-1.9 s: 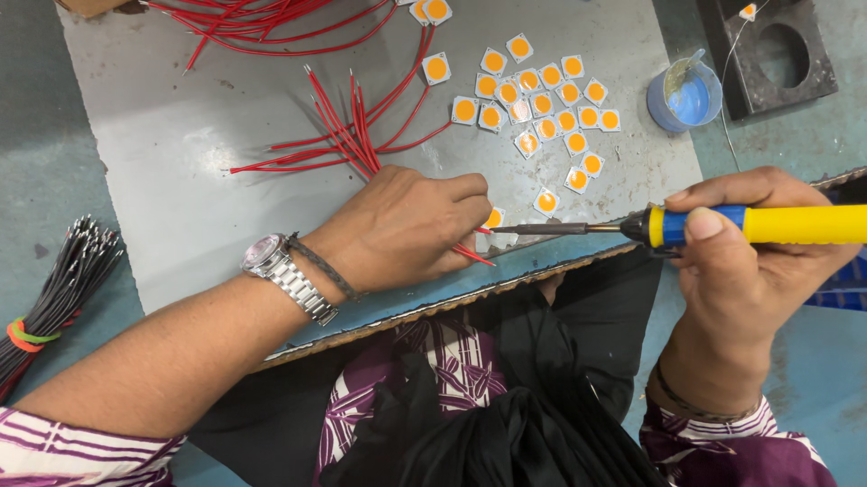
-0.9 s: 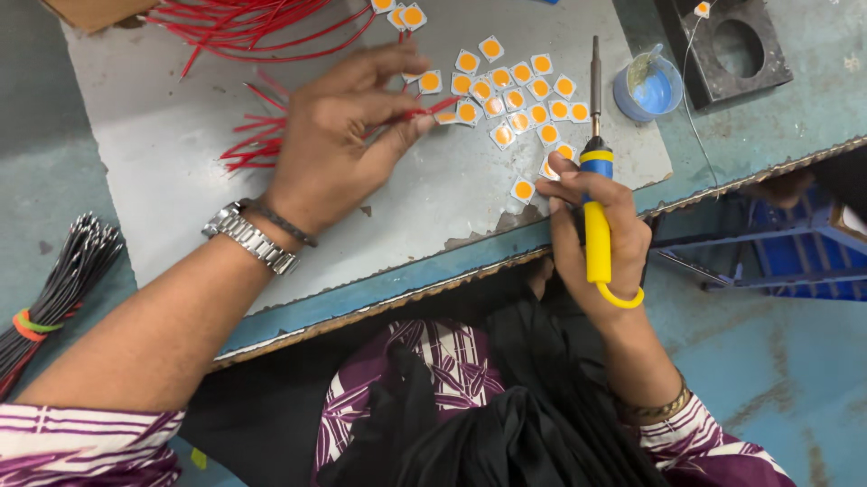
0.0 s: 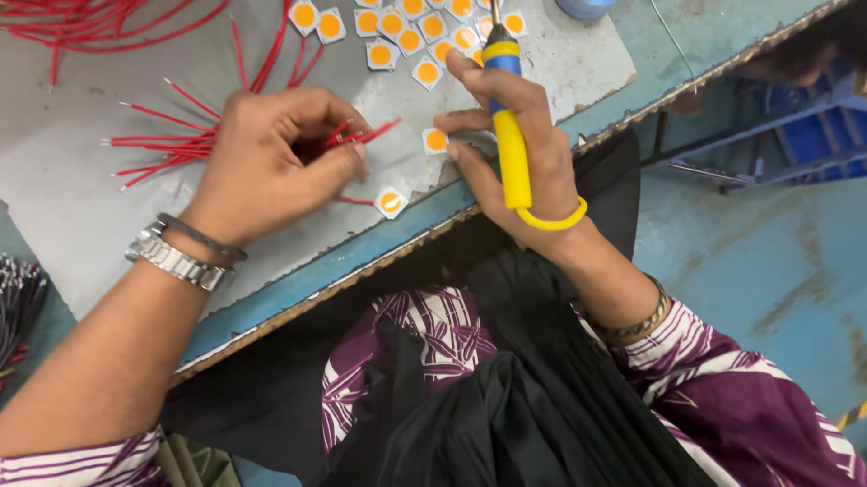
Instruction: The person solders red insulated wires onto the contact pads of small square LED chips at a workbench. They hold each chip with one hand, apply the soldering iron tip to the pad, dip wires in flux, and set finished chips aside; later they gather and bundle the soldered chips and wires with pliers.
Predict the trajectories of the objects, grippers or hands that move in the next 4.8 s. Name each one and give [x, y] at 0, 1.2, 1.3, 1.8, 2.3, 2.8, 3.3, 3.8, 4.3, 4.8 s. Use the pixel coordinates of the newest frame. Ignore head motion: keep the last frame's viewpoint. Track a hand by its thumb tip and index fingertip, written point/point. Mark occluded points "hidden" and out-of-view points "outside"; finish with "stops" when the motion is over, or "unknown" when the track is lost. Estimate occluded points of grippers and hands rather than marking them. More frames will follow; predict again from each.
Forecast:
yellow and blue soldering iron: [503, 74] [500, 92] [532, 89] [659, 119] [598, 117] [585, 114] [594, 111] [581, 105] [605, 105] [586, 104]
small bunch of red wires: [196, 143] [235, 114] [236, 116] [242, 116] stops
square orange LED chip: [392, 203] [372, 222] stops
square orange LED chip: [435, 141] [417, 146] [419, 146] [422, 146] [426, 142] stops
left hand: [358, 154]/[359, 138] [388, 174]/[391, 140] [388, 179]/[391, 142] [395, 186]/[389, 152] [398, 186]/[398, 144] [396, 187]/[396, 148] stops
right hand: [453, 147]/[481, 92] [456, 133]/[477, 62] [514, 121]/[530, 66] [673, 111]/[663, 102] [596, 104]/[592, 95] [575, 102]/[575, 104] [590, 96]/[584, 98] [567, 92]/[570, 87] [599, 91]/[602, 95] [577, 86]/[577, 82]

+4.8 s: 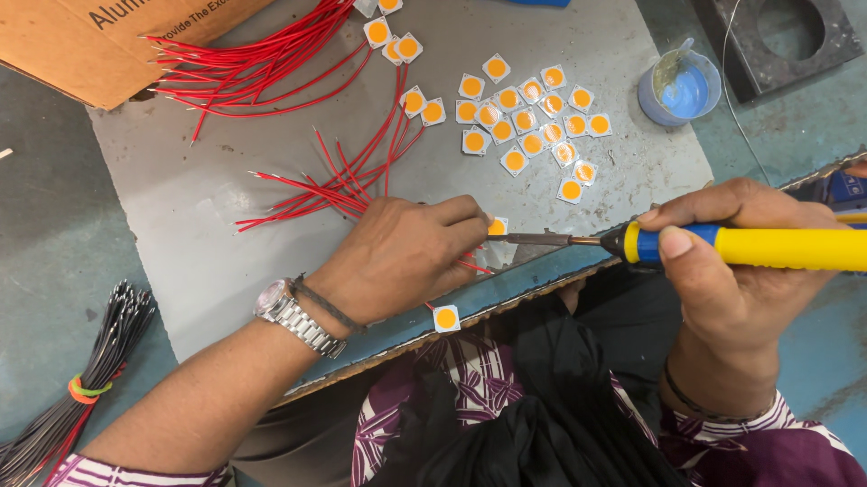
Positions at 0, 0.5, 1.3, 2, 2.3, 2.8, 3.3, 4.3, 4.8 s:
yellow and blue soldering iron: [675, 243] [697, 246] [676, 246] [737, 238] [763, 236] [728, 240] [735, 232] [577, 154] [560, 176]
small bunch of red wires: [339, 196] [342, 195] [344, 195] [343, 194] [250, 211] [228, 49] [72, 31] [335, 229] [346, 219]
square orange LED chip: [446, 318] [446, 318] [446, 318] [446, 318] [427, 217] [320, 252] [233, 278] stops
square orange LED chip: [496, 227] [494, 228] [496, 226] [485, 217] [422, 117] [394, 71] [388, 64] stops
square orange LED chip: [413, 101] [413, 101] [413, 101] [413, 101] [387, 73] hidden hidden hidden hidden
square orange LED chip: [570, 189] [570, 189] [570, 189] [570, 189] [570, 189] [570, 189] [570, 189] [570, 189] [500, 209]
left hand: [467, 272]/[470, 240] [467, 271]/[469, 241] [468, 270]/[472, 237] [457, 249]/[464, 228] [378, 140]/[370, 135] [241, 35]/[265, 53] [163, 37]/outside [465, 217]/[451, 206] [478, 232]/[480, 212]
right hand: [670, 231]/[664, 217] [695, 234]/[687, 228] [669, 235]/[666, 223] [754, 231]/[733, 222] [793, 253]/[769, 221] [753, 258]/[734, 225] [754, 259]/[741, 222] [539, 198]/[547, 154] [514, 217]/[534, 177]

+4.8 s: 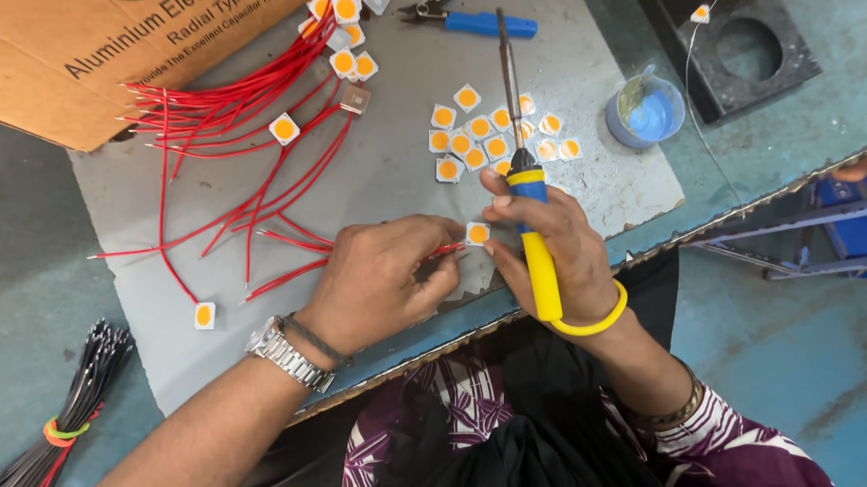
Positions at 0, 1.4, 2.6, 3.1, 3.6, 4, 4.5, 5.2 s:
yellow and blue soldering iron: [530, 203] [738, 248] [692, 235] [680, 239] [661, 244] [679, 242] [678, 214] [541, 210]
small bunch of red wires: [318, 253] [315, 240] [325, 238] [324, 237] [321, 240] [319, 238] [278, 252] [308, 269]
square orange LED chip: [477, 234] [480, 245] [488, 239] [484, 242] [479, 245] [475, 244] [452, 186] [439, 193]
square orange LED chip: hidden [546, 214] [546, 214] [546, 214] [546, 214] [546, 214] [546, 214] [487, 249]
left hand: [452, 261]/[453, 241] [449, 268]/[470, 233] [454, 262]/[466, 238] [453, 265]/[471, 232] [449, 267]/[468, 233] [446, 265]/[468, 231] [417, 203]/[407, 174] [457, 258]/[469, 230]
right hand: [489, 243]/[503, 206] [733, 261]/[745, 219] [695, 223]/[695, 215] [675, 224]/[677, 226] [647, 231]/[649, 229] [675, 228]/[676, 221] [650, 226]/[656, 195] [484, 261]/[513, 209]

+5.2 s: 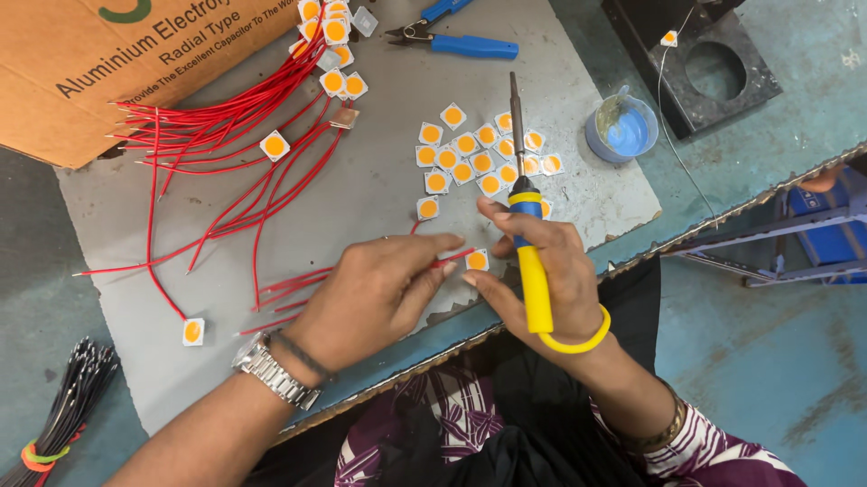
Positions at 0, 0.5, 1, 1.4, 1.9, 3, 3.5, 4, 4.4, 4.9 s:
yellow and blue soldering iron: [527, 223] [509, 220] [504, 220] [513, 221] [531, 233] [676, 282] [671, 256] [668, 284] [652, 282] [632, 283]
small bunch of red wires: [305, 284] [305, 274] [305, 267] [306, 268] [310, 262] [325, 253] [326, 252] [324, 254] stops
left hand: [448, 271]/[459, 243] [436, 283]/[431, 270] [432, 286]/[423, 274] [440, 283]/[438, 270] [445, 291]/[450, 264] [448, 280]/[458, 259] [451, 279]/[462, 254] [449, 282]/[453, 264] [451, 280]/[456, 261] [447, 288]/[457, 260]
right hand: [474, 273]/[500, 224] [480, 264]/[486, 225] [476, 268]/[482, 228] [476, 265]/[492, 227] [488, 266]/[505, 229] [661, 285]/[662, 263] [671, 261]/[664, 248] [641, 282]/[645, 265] [635, 282]/[643, 269] [609, 280]/[640, 275]

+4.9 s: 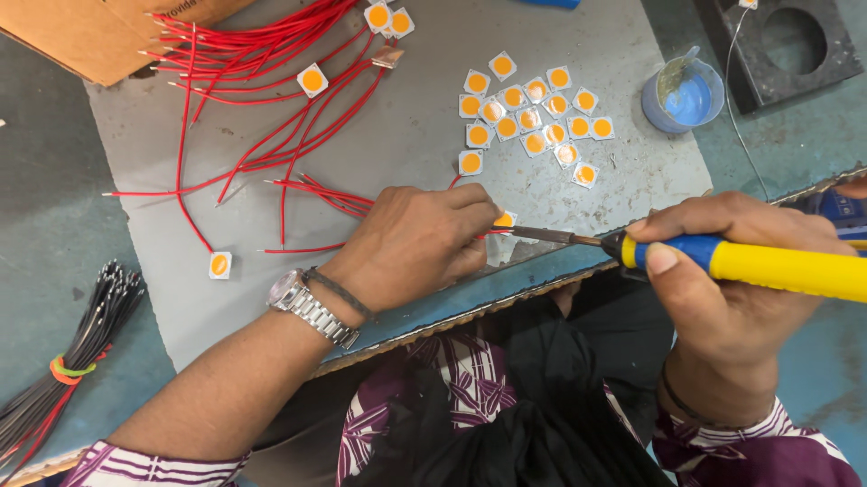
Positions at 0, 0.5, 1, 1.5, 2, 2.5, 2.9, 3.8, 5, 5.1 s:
yellow and blue soldering iron: [677, 253] [696, 249] [750, 192] [607, 196] [582, 176] [571, 184] [561, 198] [796, 261] [852, 256] [782, 281]
small bunch of red wires: [349, 204] [346, 204] [302, 209] [321, 218] [336, 216] [346, 216] [351, 211] stops
square orange LED chip: [470, 162] [470, 162] [469, 115] [471, 126] stops
square orange LED chip: [504, 221] [504, 221] [456, 141] stops
square orange LED chip: [585, 174] [585, 174] [585, 174] [531, 212] [521, 213] [511, 221] [507, 231] stops
left hand: [475, 248]/[487, 220] [473, 247]/[486, 220] [446, 179]/[439, 152] [470, 203]/[474, 192] [478, 231]/[474, 214] [479, 242]/[478, 226] [478, 254]/[474, 238] [477, 256]/[481, 234] stops
right hand: [654, 248]/[685, 247] [679, 248]/[676, 236] [710, 202]/[722, 181] [549, 221]/[584, 185] [533, 217]/[557, 173] [519, 227]/[548, 185] [508, 243]/[536, 200] [816, 263]/[802, 237] [833, 245]/[827, 239] [781, 272]/[781, 260]

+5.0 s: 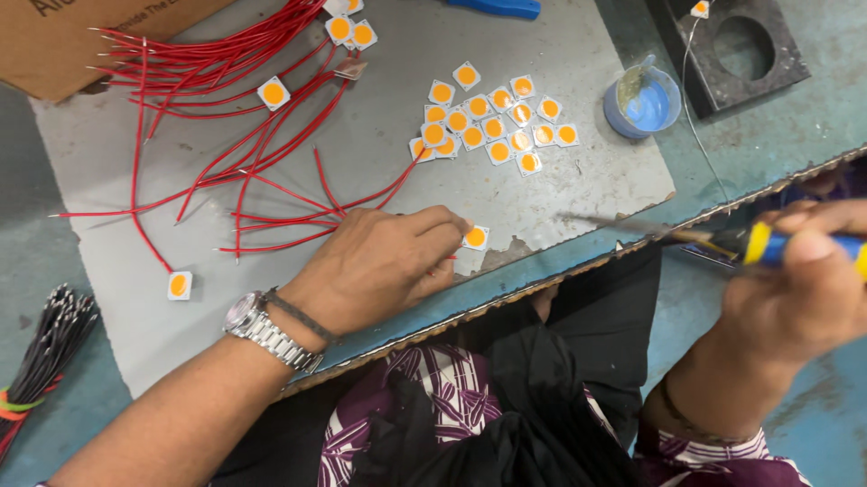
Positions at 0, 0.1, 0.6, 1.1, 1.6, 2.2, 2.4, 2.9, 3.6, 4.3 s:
yellow and blue soldering iron: [806, 250] [742, 277] [658, 262] [648, 256] [661, 255] [663, 257] [674, 255] [657, 248] [661, 241] [642, 316]
right hand: [787, 240]/[782, 234] [740, 269]/[740, 256] [643, 252]/[653, 245] [630, 243]/[640, 235] [642, 243]/[652, 240] [642, 242]/[655, 238] [657, 240]/[667, 239] [637, 237]/[645, 230] [642, 229]/[651, 226] [611, 327]/[638, 306]

